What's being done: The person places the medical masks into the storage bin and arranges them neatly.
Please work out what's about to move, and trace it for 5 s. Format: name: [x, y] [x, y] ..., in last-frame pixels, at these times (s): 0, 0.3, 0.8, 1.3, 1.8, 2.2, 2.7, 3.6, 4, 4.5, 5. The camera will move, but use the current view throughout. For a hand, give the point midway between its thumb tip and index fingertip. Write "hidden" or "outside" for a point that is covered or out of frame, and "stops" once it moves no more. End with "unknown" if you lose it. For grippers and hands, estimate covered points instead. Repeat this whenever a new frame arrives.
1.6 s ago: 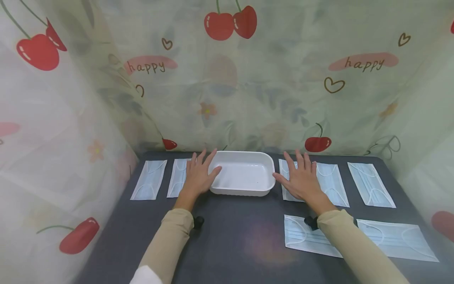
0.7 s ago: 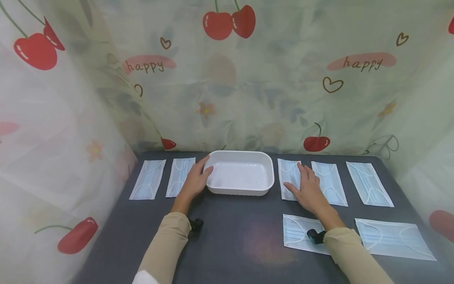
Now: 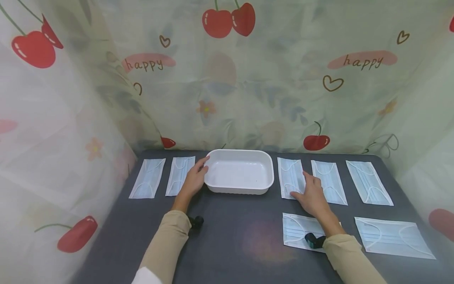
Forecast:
light blue medical mask: [292, 178] [292, 178] [290, 178] [290, 178] [290, 175] [293, 175] [300, 173] [305, 156] [295, 153] [280, 153] [265, 154]
right hand: [296, 181] [296, 183] [297, 185] [297, 186] [296, 186] [300, 182] [316, 175] [328, 156] [318, 151] [304, 147] [287, 145]

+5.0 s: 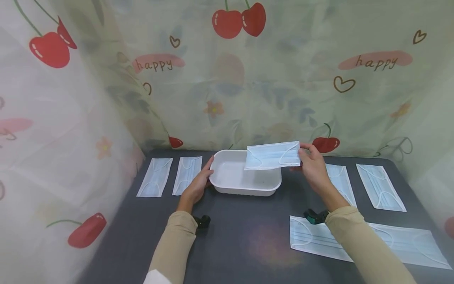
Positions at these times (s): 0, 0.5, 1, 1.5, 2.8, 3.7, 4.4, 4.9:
light blue medical mask: [273, 155] [258, 158] [246, 161] [238, 169] [239, 177] stops
right hand: [295, 146] [279, 147] [266, 150] [256, 156] [252, 160] [270, 167] [294, 175] [311, 183]

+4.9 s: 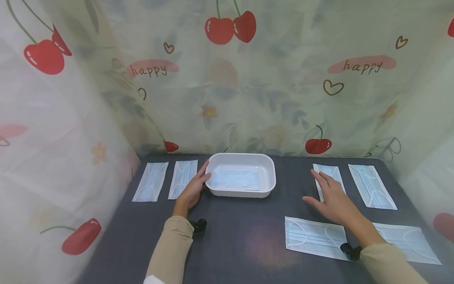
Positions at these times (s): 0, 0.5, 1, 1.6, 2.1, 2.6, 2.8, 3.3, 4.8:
light blue medical mask: [316, 238] [316, 238] [316, 238] [316, 238] [317, 235] [313, 232] [314, 229] [317, 224] [298, 183]
right hand: [305, 183] [313, 195] [318, 208] [324, 219] [329, 225] [326, 223] [322, 216] [325, 208] [316, 174]

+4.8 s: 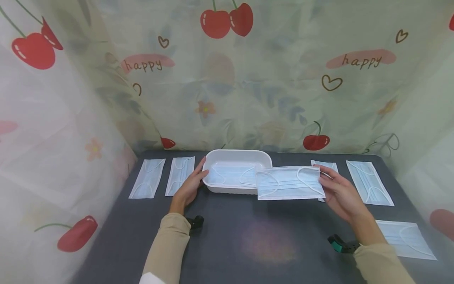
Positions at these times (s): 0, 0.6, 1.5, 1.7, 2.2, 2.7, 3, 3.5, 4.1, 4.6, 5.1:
light blue medical mask: [290, 183] [275, 172] [254, 163] [249, 163] [240, 165] [233, 167] [230, 168] [230, 170] [233, 176] stops
right hand: [313, 171] [297, 161] [276, 153] [271, 153] [260, 154] [251, 156] [248, 156] [246, 158] [249, 155] [248, 158] unknown

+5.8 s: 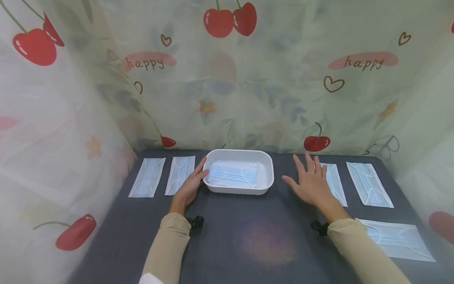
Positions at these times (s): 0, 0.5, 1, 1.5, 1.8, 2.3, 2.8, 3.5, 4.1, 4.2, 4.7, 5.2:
light blue medical mask: [334, 183] [334, 183] [334, 183] [334, 183] [334, 183] [325, 182] [323, 181] [324, 178] [326, 173] [325, 172] [320, 161] [308, 158]
right hand: [287, 165] [309, 174] [322, 180] [331, 187] [331, 188] [332, 189] [329, 191] [332, 187] [334, 179] [333, 177] [331, 166] [327, 157]

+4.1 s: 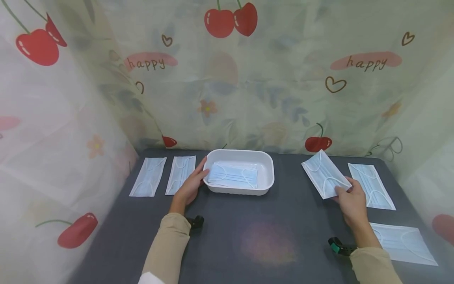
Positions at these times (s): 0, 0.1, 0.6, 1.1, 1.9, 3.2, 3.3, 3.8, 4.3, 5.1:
light blue medical mask: [326, 174] [325, 173] [319, 162] [307, 160] [279, 156] [246, 162] [244, 162] [238, 163] [232, 166] [231, 170]
right hand: [335, 181] [334, 178] [333, 167] [328, 158] [303, 150] [267, 152] [265, 152] [257, 152] [250, 156] [246, 159]

